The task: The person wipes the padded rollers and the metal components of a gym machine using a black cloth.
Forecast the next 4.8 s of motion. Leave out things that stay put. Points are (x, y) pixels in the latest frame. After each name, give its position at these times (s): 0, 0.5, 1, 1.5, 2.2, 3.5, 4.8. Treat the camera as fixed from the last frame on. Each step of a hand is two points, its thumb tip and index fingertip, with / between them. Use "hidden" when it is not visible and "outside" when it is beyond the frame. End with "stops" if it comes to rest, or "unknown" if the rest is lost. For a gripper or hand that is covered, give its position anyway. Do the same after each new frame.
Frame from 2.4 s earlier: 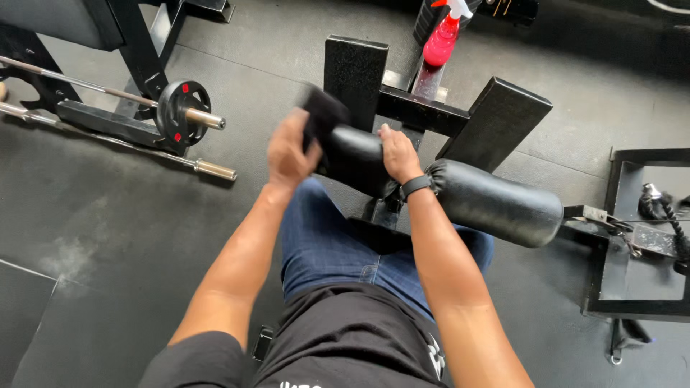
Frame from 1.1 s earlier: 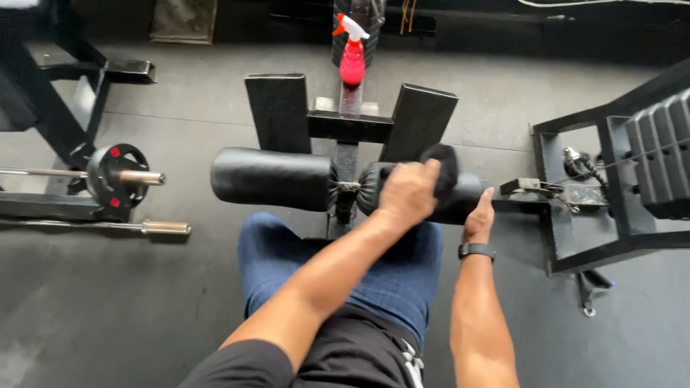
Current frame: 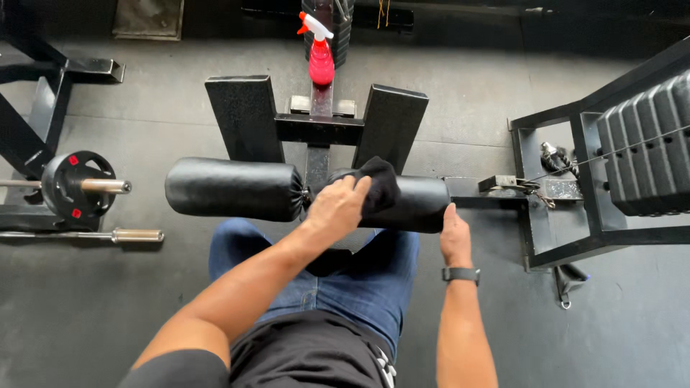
black cloth: (376, 184) (381, 190) (411, 197) (435, 202) (398, 205) (384, 223) (418, 217)
left hand: (359, 213)/(372, 182) (364, 224)/(379, 186) (392, 225)/(411, 191) (421, 225)/(439, 192) (376, 236)/(394, 205) (366, 243)/(389, 219) (406, 233)/(436, 207)
right hand: (454, 202)/(439, 210) (451, 218)/(439, 213) (456, 221)/(441, 218) (451, 204)/(442, 226) (444, 224)/(440, 221) (440, 223)/(433, 219) (447, 211)/(441, 213)

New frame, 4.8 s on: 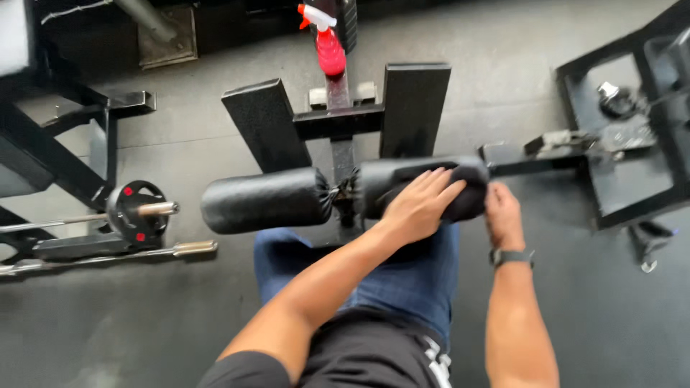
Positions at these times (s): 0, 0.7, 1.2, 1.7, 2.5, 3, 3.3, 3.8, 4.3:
black cloth: (453, 194) (475, 197) (411, 147) (424, 208) (412, 152) (414, 151) (446, 171) (459, 166) (476, 169)
left hand: (442, 213)/(471, 181) (466, 211)/(490, 192) (403, 163)/(398, 148) (416, 227)/(429, 197) (410, 184)/(405, 151) (417, 186)/(410, 165) (422, 195)/(437, 164) (442, 187)/(446, 157) (463, 196)/(477, 159)
right hand: (486, 181)/(480, 184) (490, 189)/(484, 193) (474, 199)/(475, 203) (470, 173)/(473, 189) (485, 173)/(478, 175) (468, 182)/(471, 169) (469, 200)/(471, 186) (489, 172)/(480, 183) (467, 196)/(466, 185)

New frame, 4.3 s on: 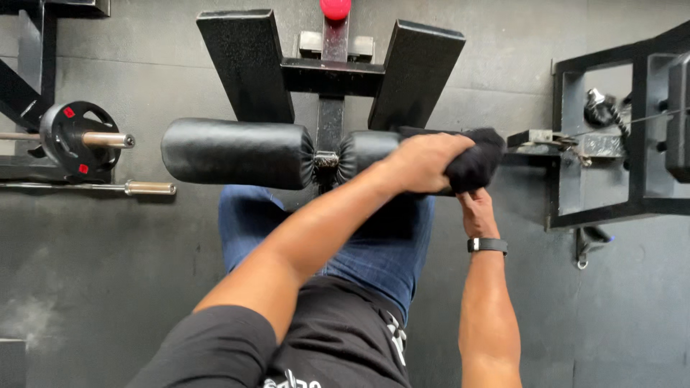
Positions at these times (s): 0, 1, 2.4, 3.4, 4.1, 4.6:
black cloth: (472, 160) (442, 138) (437, 154) (458, 149) (447, 163) (414, 166)
left hand: (453, 185)/(475, 148) (437, 166)/(435, 144) (413, 177)/(428, 154) (452, 170)/(461, 136) (427, 191)/(447, 154) (389, 186)/(418, 158)
right hand: (452, 183)/(454, 172) (459, 162)/(453, 171) (444, 184)/(455, 170) (457, 168)/(457, 187) (461, 173)/(456, 194) (472, 138)/(470, 160)

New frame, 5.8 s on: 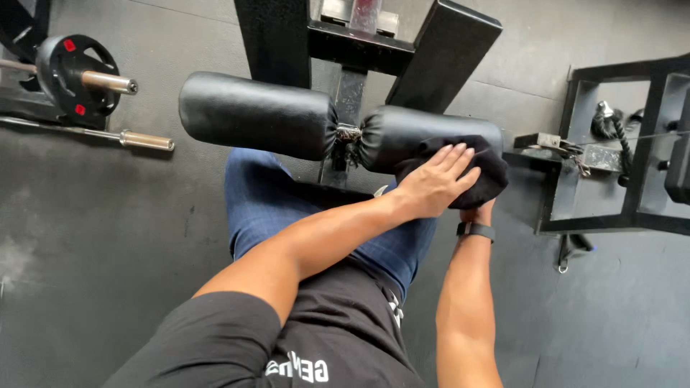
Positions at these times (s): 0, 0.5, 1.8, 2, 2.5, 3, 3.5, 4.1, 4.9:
black cloth: (471, 172) (416, 151) (244, 94) (245, 92) (242, 90) (244, 79) (247, 75) (289, 78) (264, 94)
left hand: (459, 194)/(492, 169) (419, 168)/(431, 146) (277, 115)/(236, 70) (273, 104)/(238, 68) (275, 101)/(233, 64) (269, 84)/(235, 60) (304, 109)/(239, 67) (324, 95)/(291, 77) (284, 125)/(269, 82)
right hand: (496, 156)/(488, 142) (491, 161)/(484, 151) (413, 123)/(426, 112) (412, 120)/(424, 112) (417, 116)/(424, 112) (415, 117)/(424, 109) (416, 122)/(426, 114) (407, 108)/(422, 124) (409, 111)/(423, 126)

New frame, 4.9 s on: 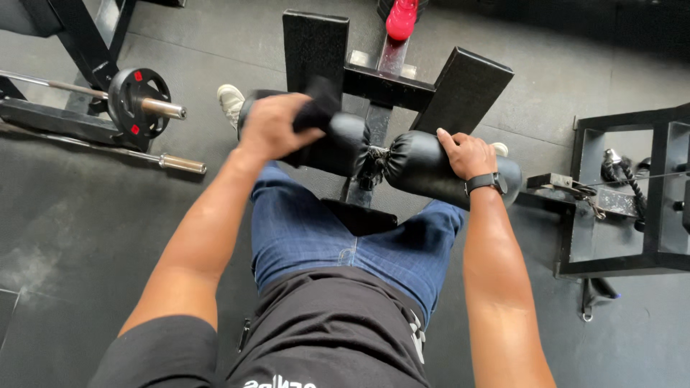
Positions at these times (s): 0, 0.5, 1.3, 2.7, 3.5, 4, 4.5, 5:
black cloth: (313, 112) (299, 120) (295, 110) (353, 112) (216, 120) (230, 114) (355, 136) (368, 129)
left hand: (327, 140)/(318, 102) (310, 158)/(298, 126) (317, 129)/(287, 106) (358, 131)/(351, 103) (220, 109)/(219, 115) (239, 95)/(225, 108) (366, 170)/(362, 136) (373, 162)/(367, 134)
right hand: (436, 135)/(448, 151) (435, 134)/(447, 151) (436, 133)/(447, 151) (438, 136)/(448, 149) (539, 170)/(538, 163) (519, 163)/(510, 169) (444, 134)/(450, 141) (446, 135)/(454, 143)

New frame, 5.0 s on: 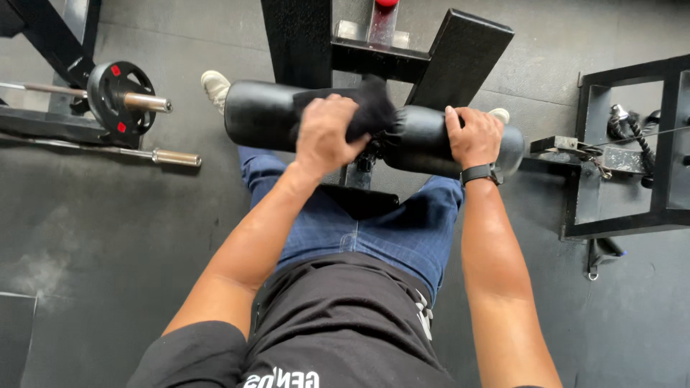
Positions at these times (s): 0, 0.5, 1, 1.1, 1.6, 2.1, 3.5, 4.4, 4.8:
black cloth: (361, 109) (282, 84) stops
left hand: (369, 144)/(361, 114) (299, 99)/(273, 81) stops
right hand: (445, 107)/(453, 116) (424, 124)/(429, 124) (374, 141)/(377, 138) (375, 138)/(376, 137) (363, 121)/(366, 122) (376, 131)/(374, 126) (362, 129)/(378, 123) (378, 134)/(376, 128) (378, 128)/(372, 126)

